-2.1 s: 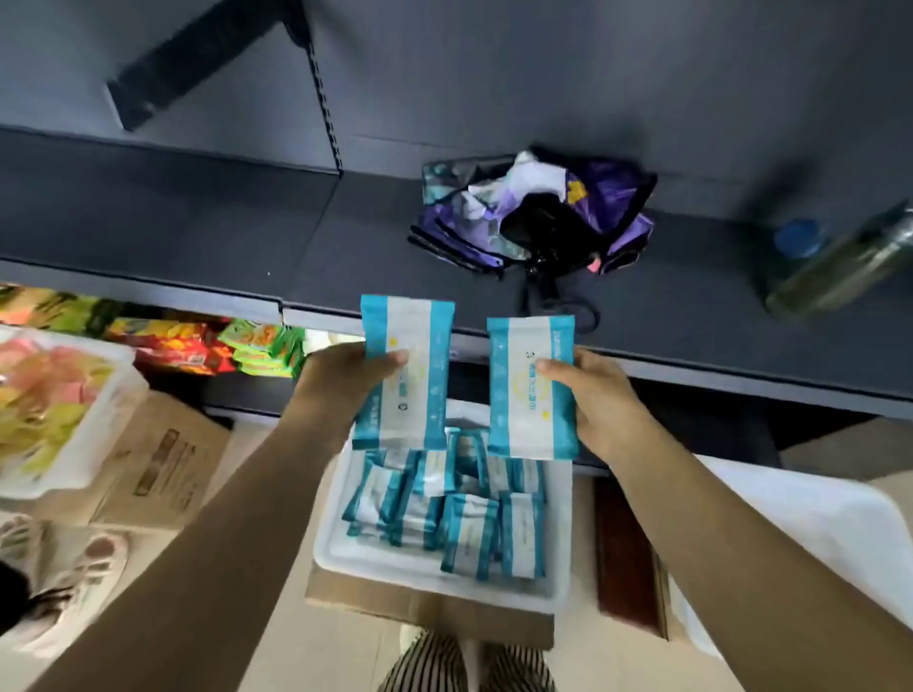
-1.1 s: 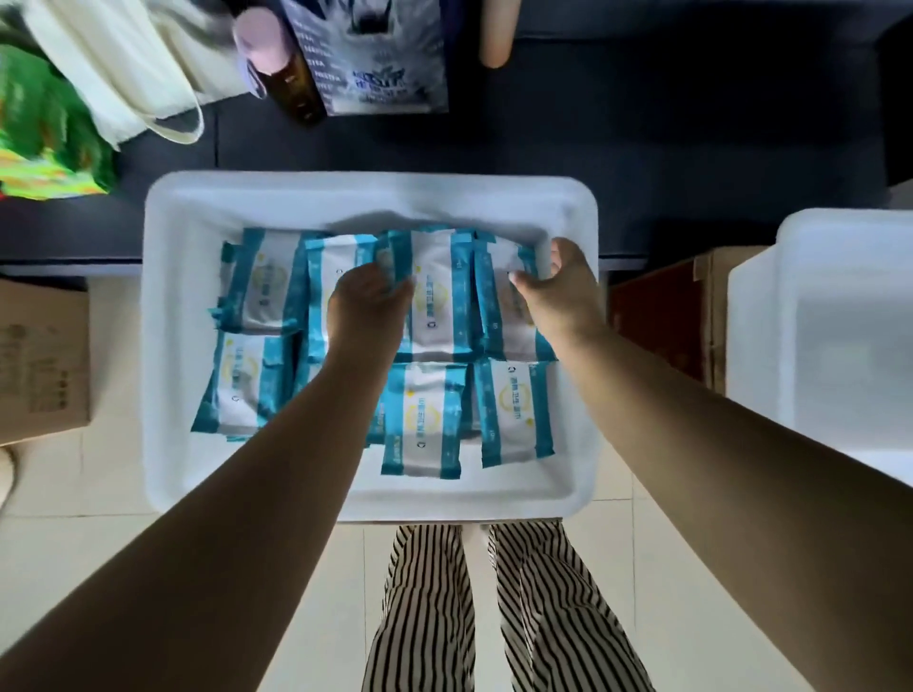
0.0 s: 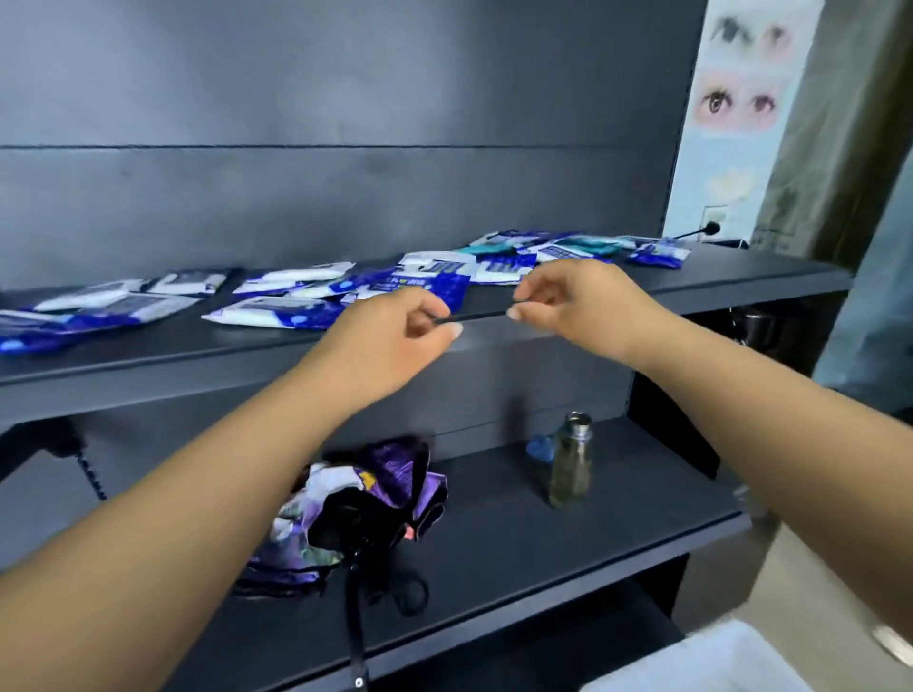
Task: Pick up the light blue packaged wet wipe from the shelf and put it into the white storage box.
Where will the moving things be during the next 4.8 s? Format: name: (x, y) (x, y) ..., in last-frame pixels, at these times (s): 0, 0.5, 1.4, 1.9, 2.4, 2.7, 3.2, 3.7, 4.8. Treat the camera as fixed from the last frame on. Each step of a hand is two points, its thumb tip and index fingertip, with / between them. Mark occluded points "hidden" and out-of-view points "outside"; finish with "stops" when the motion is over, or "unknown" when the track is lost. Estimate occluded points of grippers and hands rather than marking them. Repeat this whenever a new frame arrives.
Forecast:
light blue wet wipe pack: (488, 248) (488, 248) (488, 248) (506, 255) (489, 255) (484, 221) (428, 218) (367, 222) outside
light blue wet wipe pack: hidden hidden hidden (584, 220) (584, 220) (584, 220) (572, 235) (555, 191) outside
left hand: (458, 323)/(451, 319) (455, 290)/(430, 265) (504, 240)/(492, 245) (508, 251)/(493, 254) (507, 249)/(481, 245) (498, 221)/(482, 209) (450, 217)/(434, 203) (394, 202)/(368, 191) outside
right hand: (502, 309)/(509, 306) (494, 243)/(502, 251) (520, 204)/(523, 238) (534, 227)/(543, 252) (530, 221)/(528, 235) (532, 209)/(539, 243) (525, 260)/(529, 264) (515, 205)/(526, 182) (366, 675)/(373, 686)

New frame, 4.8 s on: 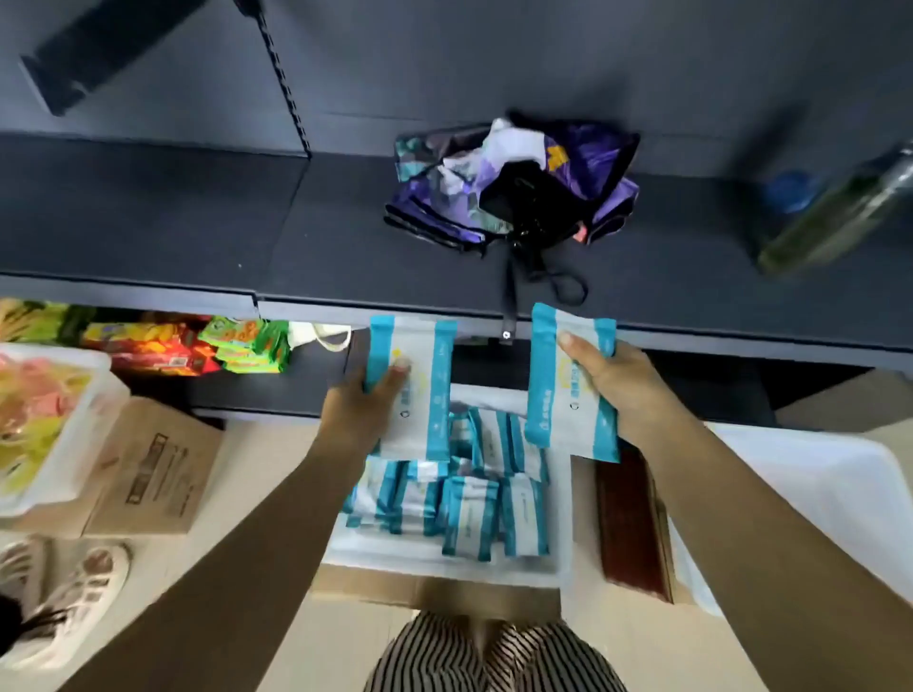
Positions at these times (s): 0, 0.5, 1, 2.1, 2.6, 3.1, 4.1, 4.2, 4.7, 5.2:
light blue wet wipe pack: (409, 388) (456, 517) (453, 517) hidden hidden hidden hidden hidden hidden hidden
light blue wet wipe pack: (572, 382) (526, 530) (516, 524) hidden hidden hidden hidden hidden hidden hidden
left hand: (412, 351)/(404, 374) (447, 509)/(438, 524) (441, 514)/(416, 514) outside outside outside outside outside outside outside
right hand: (554, 332)/(559, 344) (515, 504)/(519, 510) (509, 506)/(534, 507) outside outside outside outside outside outside unknown

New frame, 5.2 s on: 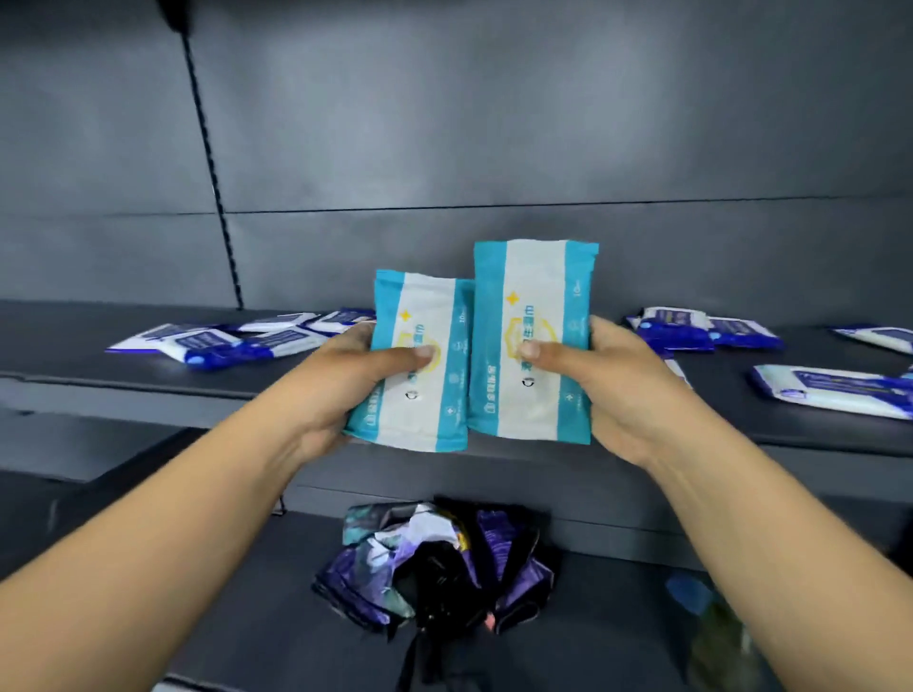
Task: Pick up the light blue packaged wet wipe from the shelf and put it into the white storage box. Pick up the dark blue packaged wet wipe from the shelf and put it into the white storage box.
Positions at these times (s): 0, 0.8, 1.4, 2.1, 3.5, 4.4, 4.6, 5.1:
light blue wet wipe pack: (414, 361) outside outside outside stops
light blue wet wipe pack: (532, 340) outside outside outside stops
dark blue alcohol wipe pack: hidden hidden hidden hidden (84, 352) (219, 352) (222, 354) (45, 485)
dark blue alcohol wipe pack: hidden hidden hidden hidden (201, 343) (201, 342) (164, 366) (156, 525)
left hand: (432, 355)/(442, 342) outside outside outside outside/(86, 368) (203, 333)/(197, 338) (213, 346)/(197, 346) (60, 452)/(64, 428)
right hand: (513, 347)/(511, 322) outside outside outside (229, 319)/(232, 348) (218, 346)/(246, 324) (195, 371)/(193, 355) (199, 513)/(203, 493)

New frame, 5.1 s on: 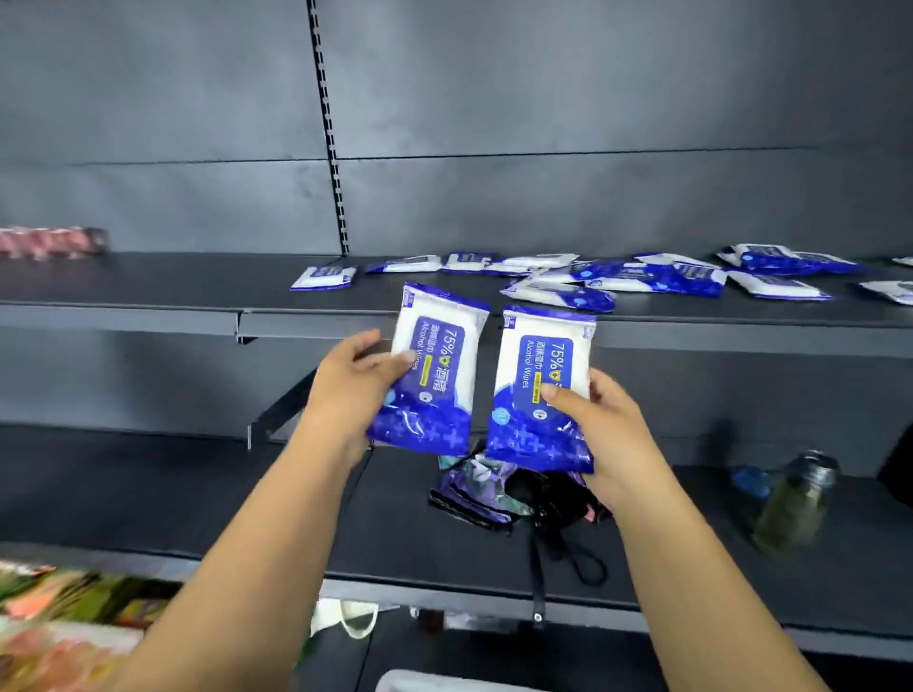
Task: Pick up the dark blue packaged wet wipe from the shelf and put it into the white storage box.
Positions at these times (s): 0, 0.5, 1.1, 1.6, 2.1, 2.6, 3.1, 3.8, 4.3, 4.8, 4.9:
dark blue alcohol wipe pack: (431, 368) outside outside outside outside outside outside stops
dark blue alcohol wipe pack: (542, 388) outside outside outside outside outside outside stops
left hand: (412, 349)/(399, 333) outside outside outside outside outside outside outside/(882, 516) (738, 466)/(677, 426) (575, 311)/(550, 295) (560, 297)/(532, 279)
right hand: (538, 388)/(546, 371) outside outside outside outside outside outside outside outside/(911, 436) (692, 256)/(689, 259) (642, 241)/(649, 250)

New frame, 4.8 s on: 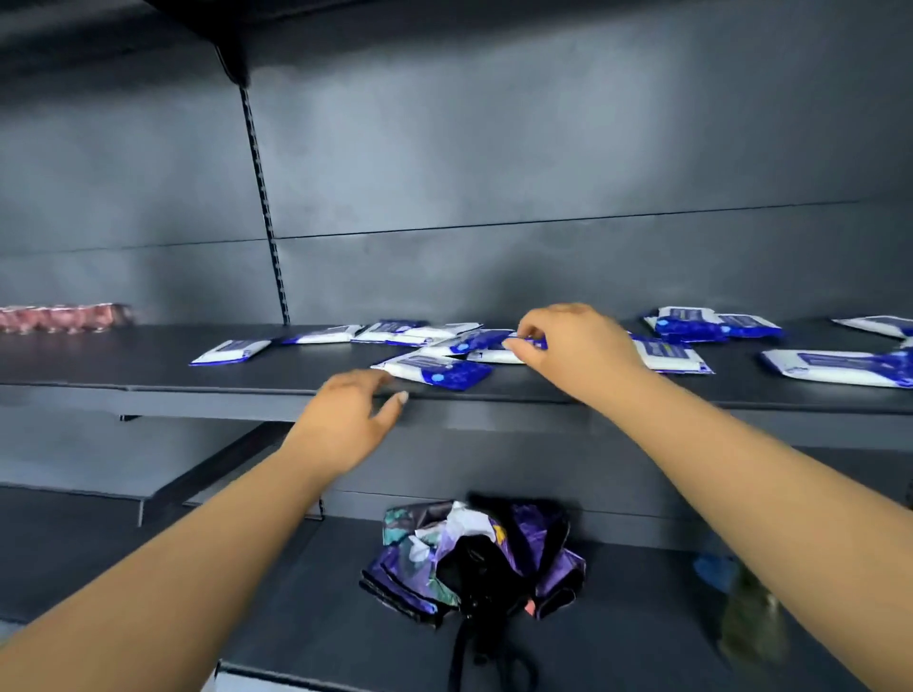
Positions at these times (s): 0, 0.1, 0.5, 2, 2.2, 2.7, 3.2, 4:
dark blue alcohol wipe pack: (432, 371) (432, 371) (432, 371) (481, 602) outside outside outside outside
dark blue alcohol wipe pack: (468, 344) (468, 344) (453, 345) (674, 605) outside outside outside outside
left hand: (402, 389)/(393, 371) (405, 373)/(391, 353) (410, 372)/(396, 385) (477, 577)/(486, 569) outside outside outside outside
right hand: (506, 334)/(518, 335) (482, 316)/(502, 323) (452, 344)/(481, 343) (666, 615)/(651, 583) outside outside outside outside

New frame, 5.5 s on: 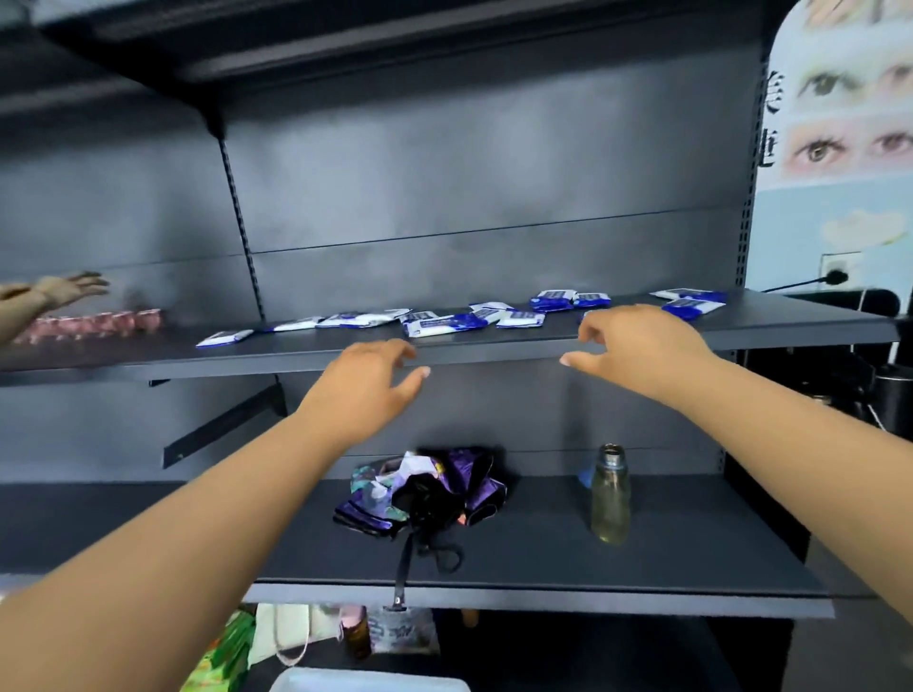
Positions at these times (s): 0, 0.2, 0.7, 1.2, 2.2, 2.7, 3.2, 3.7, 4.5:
dark blue alcohol wipe pack: (445, 325) (445, 325) (445, 325) (444, 327) (406, 425) (563, 570) outside outside outside
dark blue alcohol wipe pack: (521, 320) (521, 320) (521, 320) (518, 303) (488, 413) (671, 550) outside outside outside
left hand: (426, 358)/(416, 340) (415, 365)/(407, 354) (430, 319)/(424, 316) (451, 324)/(435, 320) (412, 417)/(417, 417) (561, 566)/(564, 561) outside outside outside
right hand: (559, 349)/(580, 334) (536, 347)/(557, 341) (512, 309)/(534, 322) (508, 306)/(529, 287) (494, 425)/(489, 407) (673, 557)/(678, 546) outside outside outside

